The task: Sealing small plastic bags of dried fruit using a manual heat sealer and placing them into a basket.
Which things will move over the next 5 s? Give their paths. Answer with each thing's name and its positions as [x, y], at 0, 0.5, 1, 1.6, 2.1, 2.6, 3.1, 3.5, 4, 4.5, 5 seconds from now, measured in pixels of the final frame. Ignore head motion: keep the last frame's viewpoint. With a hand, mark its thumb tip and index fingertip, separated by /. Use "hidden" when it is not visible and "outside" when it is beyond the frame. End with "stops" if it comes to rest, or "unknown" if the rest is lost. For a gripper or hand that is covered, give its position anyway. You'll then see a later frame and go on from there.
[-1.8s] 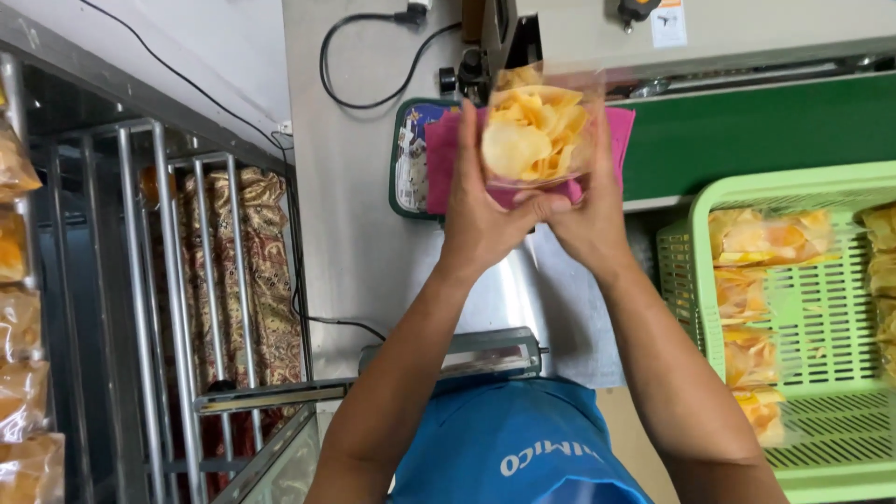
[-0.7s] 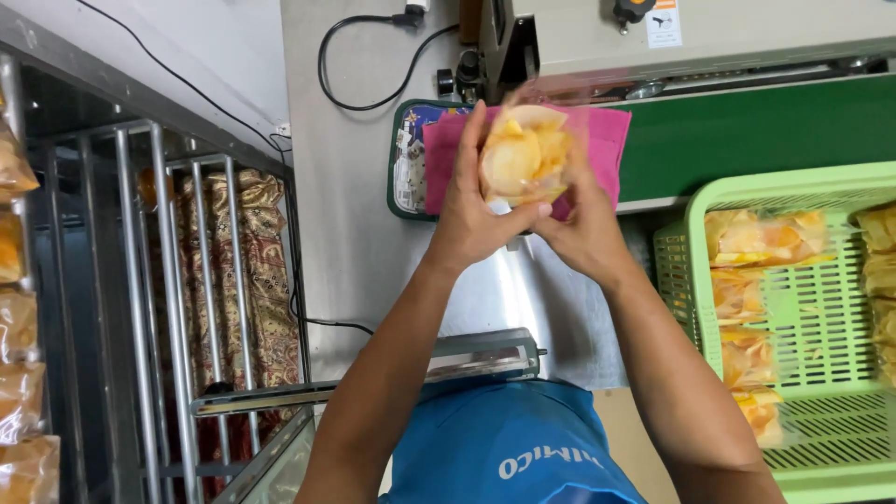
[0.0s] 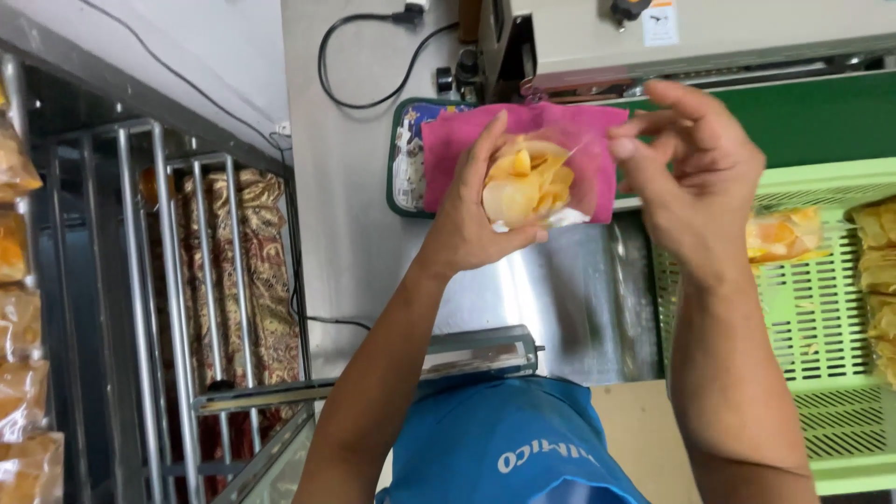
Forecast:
clear bag of dried fruit chips with yellow label: [532, 178] [528, 179] [523, 159] [506, 159] [508, 168] [509, 146] [518, 185] [523, 182] [525, 190] [531, 190] [534, 195]
left hand: [544, 240]/[498, 118] [544, 241]/[492, 123] [510, 191]/[506, 169] [503, 194]/[490, 181] [507, 223]/[480, 210] [515, 191]/[499, 173] [519, 220]/[512, 216] [515, 187]/[513, 187] [505, 164]/[501, 134] [520, 158]/[518, 160] [532, 177]/[518, 152]
right hand: [611, 142]/[652, 75] [601, 136]/[620, 120] [545, 180]/[543, 161] [524, 177]/[533, 167] [532, 201]/[546, 184] [524, 179]/[546, 151] [540, 212]/[538, 205] [534, 188]/[541, 179] [549, 188]/[555, 174] [552, 178]/[564, 160] [547, 192]/[558, 175]

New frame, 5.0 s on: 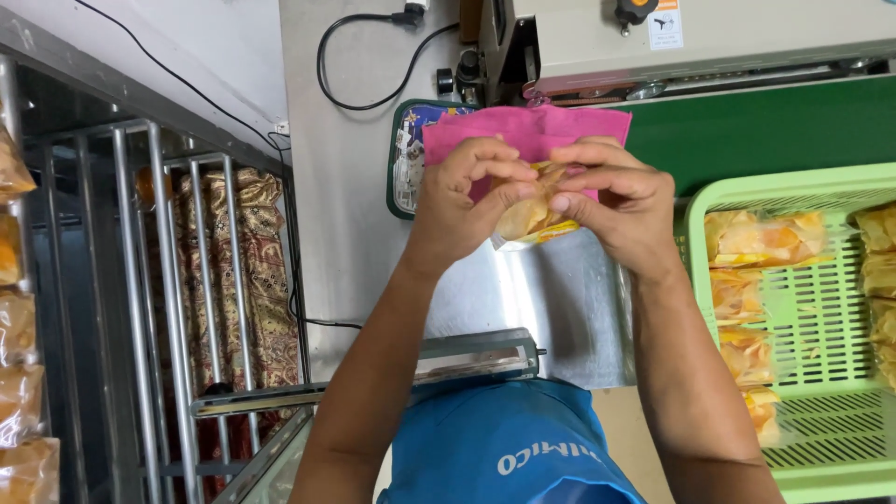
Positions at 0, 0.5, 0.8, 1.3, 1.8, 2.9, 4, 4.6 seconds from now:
clear bag of dried fruit chips with yellow label: [535, 206] [535, 209] [529, 208] [532, 197] [531, 194] [541, 202] [523, 183] [530, 165]
left hand: [534, 188]/[519, 163] [541, 191]/[534, 176] [523, 173]/[518, 157] [510, 165]/[512, 155] [524, 164]/[529, 159] [550, 185]/[544, 181] [510, 164]/[512, 135] [501, 176]/[496, 148]
right hand: [548, 203]/[560, 185] [547, 207]/[558, 189] [548, 196]/[561, 179] [562, 216]/[572, 177] [551, 188]/[563, 175] [546, 190]/[555, 176] [547, 190]/[582, 107] [558, 172]/[580, 135]

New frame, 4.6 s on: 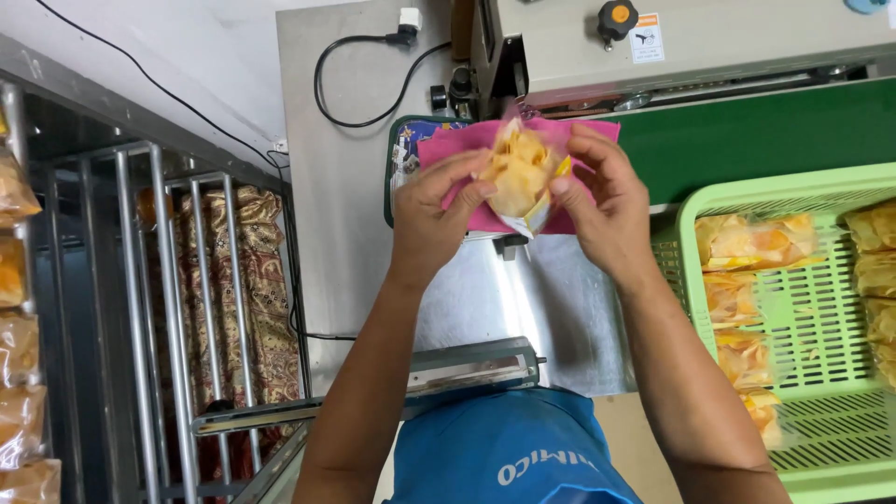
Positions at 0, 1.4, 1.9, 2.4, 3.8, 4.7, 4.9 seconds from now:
clear bag of dried fruit chips with yellow label: [522, 174] [494, 168] [497, 164] [504, 153] [514, 192] [517, 187] [518, 186]
left hand: [494, 185]/[489, 158] [504, 213]/[460, 179] [489, 184]/[485, 177] [509, 183]/[507, 183] [507, 182]/[498, 180] [518, 168]/[507, 156] [515, 168]/[510, 157]
right hand: [550, 180]/[571, 143] [522, 193]/[537, 159] [528, 168]/[536, 158] [532, 169]/[534, 164] [527, 183]/[529, 175] [536, 166]/[562, 110] [539, 168]/[558, 108]

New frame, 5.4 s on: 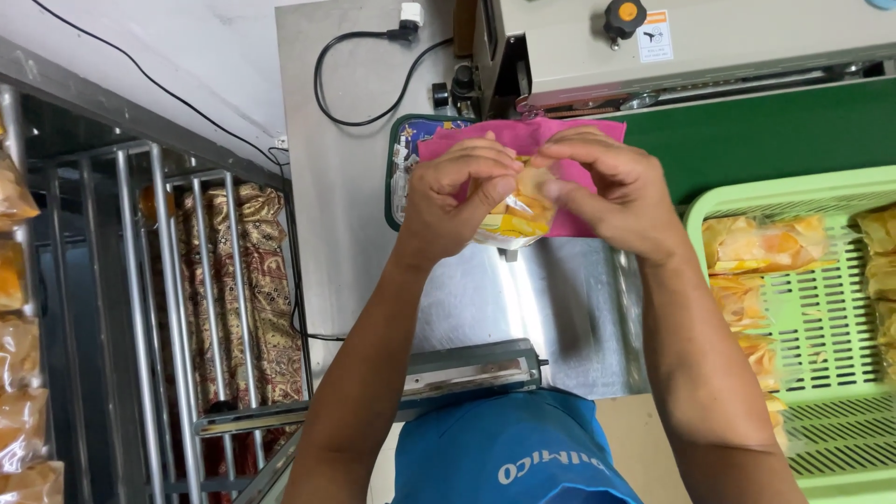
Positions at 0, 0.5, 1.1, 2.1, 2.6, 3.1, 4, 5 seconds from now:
left hand: [516, 182]/[517, 179] [499, 165]/[505, 169] [523, 182]/[508, 164] [515, 197]/[503, 183] [505, 205]/[502, 190] [519, 207]/[511, 195] [536, 187]/[526, 178] [523, 175]/[523, 165]
right hand: [541, 187]/[543, 151] [533, 166]/[546, 136] [538, 181]/[546, 177] [544, 205]/[558, 190] [549, 212]/[555, 207] [540, 205]/[552, 200] [551, 180]/[583, 130] [550, 158]/[546, 158]

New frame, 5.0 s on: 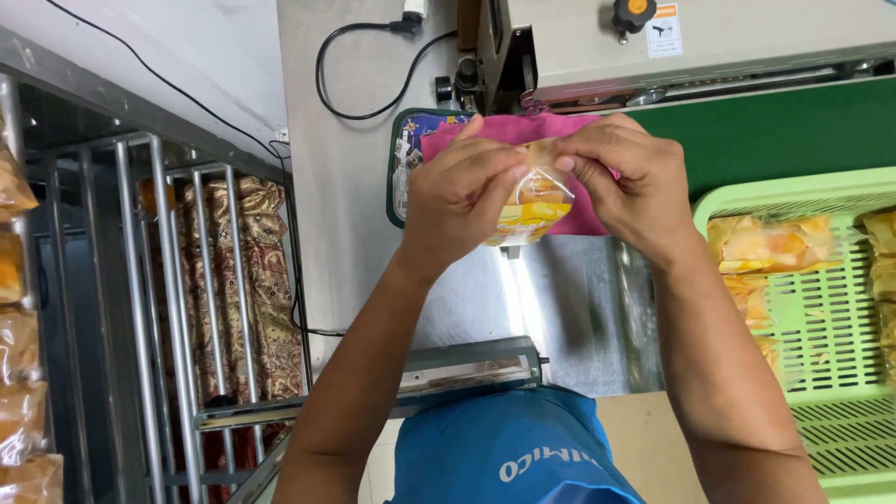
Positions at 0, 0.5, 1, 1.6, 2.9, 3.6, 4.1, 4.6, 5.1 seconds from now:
clear bag of dried fruit chips with yellow label: [532, 196] [523, 188] [518, 192] [529, 239] [465, 325] [466, 329] [465, 328] [465, 322] [474, 306]
blue-grey heat sealer lever with black knob: [280, 412] [280, 412] [280, 412] [280, 412] [280, 412] [280, 412] [280, 412] [280, 412] [256, 418]
left hand: [527, 171]/[527, 161] [510, 153]/[517, 144] [506, 152]/[511, 142] [520, 207]/[522, 192] [461, 379]/[463, 378] [460, 393]/[463, 386] [469, 412]/[474, 389] [476, 408]/[482, 384] [466, 407]/[466, 391]
right hand: [555, 153]/[551, 153] [560, 138]/[553, 148] [555, 142]/[545, 151] [563, 200]/[560, 207] [491, 379]/[485, 381] [491, 388]/[483, 388] [490, 392]/[483, 385] [473, 401]/[470, 398] [318, 407]/[304, 391]

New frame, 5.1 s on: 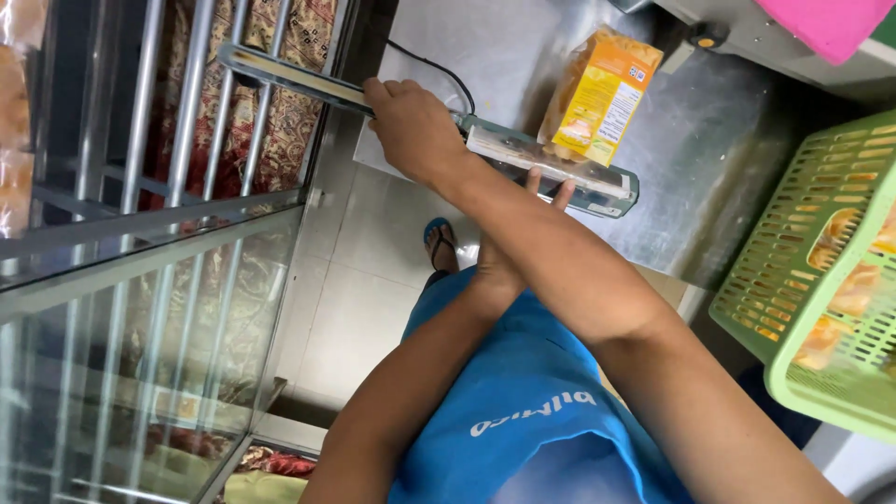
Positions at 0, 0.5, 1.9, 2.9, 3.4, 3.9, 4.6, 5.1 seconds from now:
clear bag of dried fruit chips with yellow label: [599, 99] [606, 85] [602, 89] [602, 91] [602, 90] [602, 89] [610, 71] [595, 97]
blue-grey heat sealer lever with black knob: [315, 84] [562, 165] [551, 156] [547, 154] [548, 155] [548, 156] [503, 135] [337, 92]
left hand: [522, 213]/[530, 197] [530, 214]/[574, 180] [550, 225]/[576, 184] [543, 216]/[577, 183] [540, 218]/[577, 183] [541, 218]/[577, 183] [536, 216]/[574, 179] [523, 235]/[546, 207]
right hand: [378, 123]/[372, 94] [696, 151]/[680, 126] [627, 135]/[629, 164] [630, 135]/[631, 160] [632, 136]/[632, 160] [633, 137]/[631, 160] [631, 165]/[518, 41] [392, 137]/[371, 93]

